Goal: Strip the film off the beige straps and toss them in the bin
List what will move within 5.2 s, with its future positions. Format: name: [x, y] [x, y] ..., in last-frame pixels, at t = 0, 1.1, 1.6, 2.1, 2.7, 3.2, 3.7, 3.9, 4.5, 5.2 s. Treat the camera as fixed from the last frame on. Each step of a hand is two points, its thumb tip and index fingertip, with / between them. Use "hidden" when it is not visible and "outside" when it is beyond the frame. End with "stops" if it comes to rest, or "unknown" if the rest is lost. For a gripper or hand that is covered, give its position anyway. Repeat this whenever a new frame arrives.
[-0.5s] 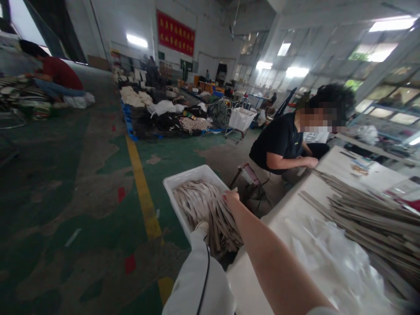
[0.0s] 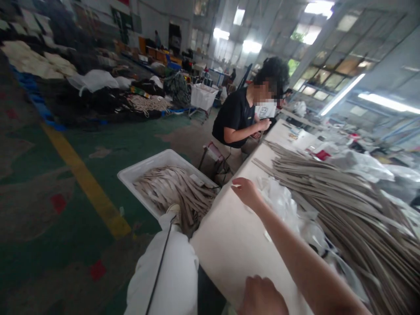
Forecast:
clear plastic film sleeve: [244, 186] [255, 219] [258, 220] [271, 234] [291, 300] outside outside outside outside outside
left hand: [272, 301]/[276, 305] [270, 225]/[263, 229] [252, 203]/[244, 211] [287, 236]/[264, 229] [318, 286]/[297, 277] outside outside outside outside outside
right hand: [234, 187]/[233, 183] [245, 244]/[244, 228] [266, 213]/[268, 200] [289, 240]/[290, 239] outside outside outside outside outside outside

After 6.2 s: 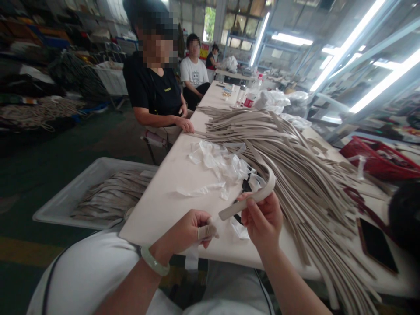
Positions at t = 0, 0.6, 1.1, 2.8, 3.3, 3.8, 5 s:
beige strap: [270, 182] [245, 193] [266, 213] [216, 238] [227, 208] [188, 217] [145, 122]
clear plastic film sleeve: [194, 252] [195, 250] [184, 253] [178, 266] [163, 256] [175, 240] hidden
left hand: [221, 229]/[216, 238] [222, 232]/[216, 237] [219, 239]/[217, 242] [215, 235]/[221, 232] [201, 223]/[188, 241] [183, 188]/[184, 204] [218, 230]/[220, 232]
right hand: [249, 199]/[254, 198] [239, 194]/[233, 196] [240, 207]/[222, 210] [213, 224]/[196, 228] [240, 213]/[235, 203] [185, 215]/[188, 214] [153, 77]/[147, 91]

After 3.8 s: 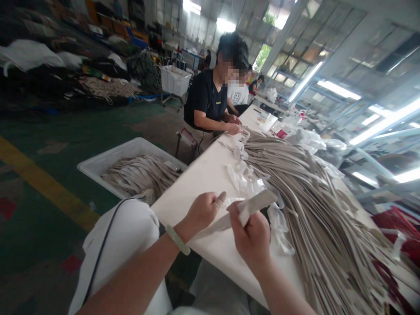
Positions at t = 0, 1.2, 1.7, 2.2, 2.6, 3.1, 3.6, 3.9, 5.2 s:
beige strap: [236, 214] [209, 125] [170, 151] [143, 170] hidden hidden hidden hidden hidden
clear plastic film sleeve: hidden hidden hidden hidden [238, 206] [229, 214] [228, 194] [222, 204] [196, 205]
left hand: [226, 189]/[219, 203] [246, 239]/[242, 242] unknown
right hand: [230, 212]/[226, 213] [228, 95]/[219, 103] unknown

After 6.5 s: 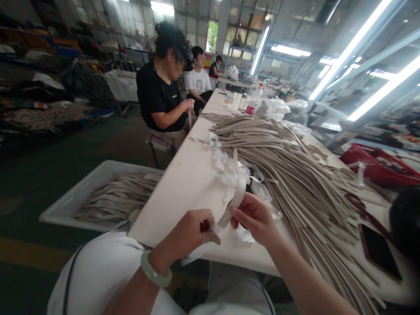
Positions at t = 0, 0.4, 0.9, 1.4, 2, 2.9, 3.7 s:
beige strap: [240, 186] [233, 193] [234, 194] [249, 246] [274, 237] [234, 231] [215, 243]
clear plastic film sleeve: [197, 250] [198, 250] [192, 258] [191, 253] [189, 247] [187, 257] [184, 268]
left hand: [222, 242]/[210, 233] [218, 229]/[212, 233] [214, 228]/[215, 233] unknown
right hand: [233, 210]/[233, 209] [223, 221]/[221, 213] [219, 219]/[204, 207] [234, 247]/[207, 231] [237, 223]/[221, 223] [254, 204]/[233, 199] [227, 217]/[207, 213]

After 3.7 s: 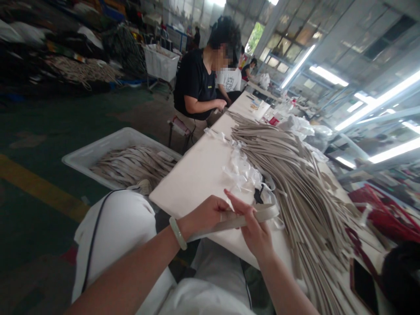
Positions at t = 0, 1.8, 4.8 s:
beige strap: [236, 222] [213, 225] hidden
clear plastic film sleeve: [203, 234] [201, 267] hidden
left hand: [241, 217]/[240, 224] [228, 190]/[222, 204] unknown
right hand: [256, 203]/[235, 196] [212, 226]/[201, 223] unknown

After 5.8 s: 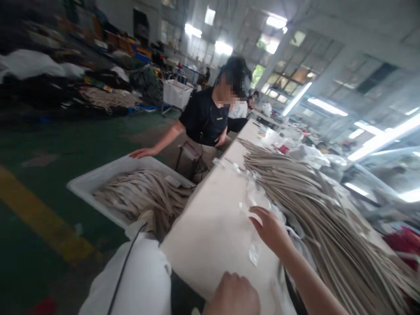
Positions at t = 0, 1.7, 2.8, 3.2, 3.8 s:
clear plastic film sleeve: [253, 216] [233, 215] [267, 291] [257, 305] outside
right hand: [250, 218]/[246, 212] [262, 213]/[263, 209] [259, 283]/[256, 292] [367, 314]/[362, 299] [371, 296]/[371, 307]

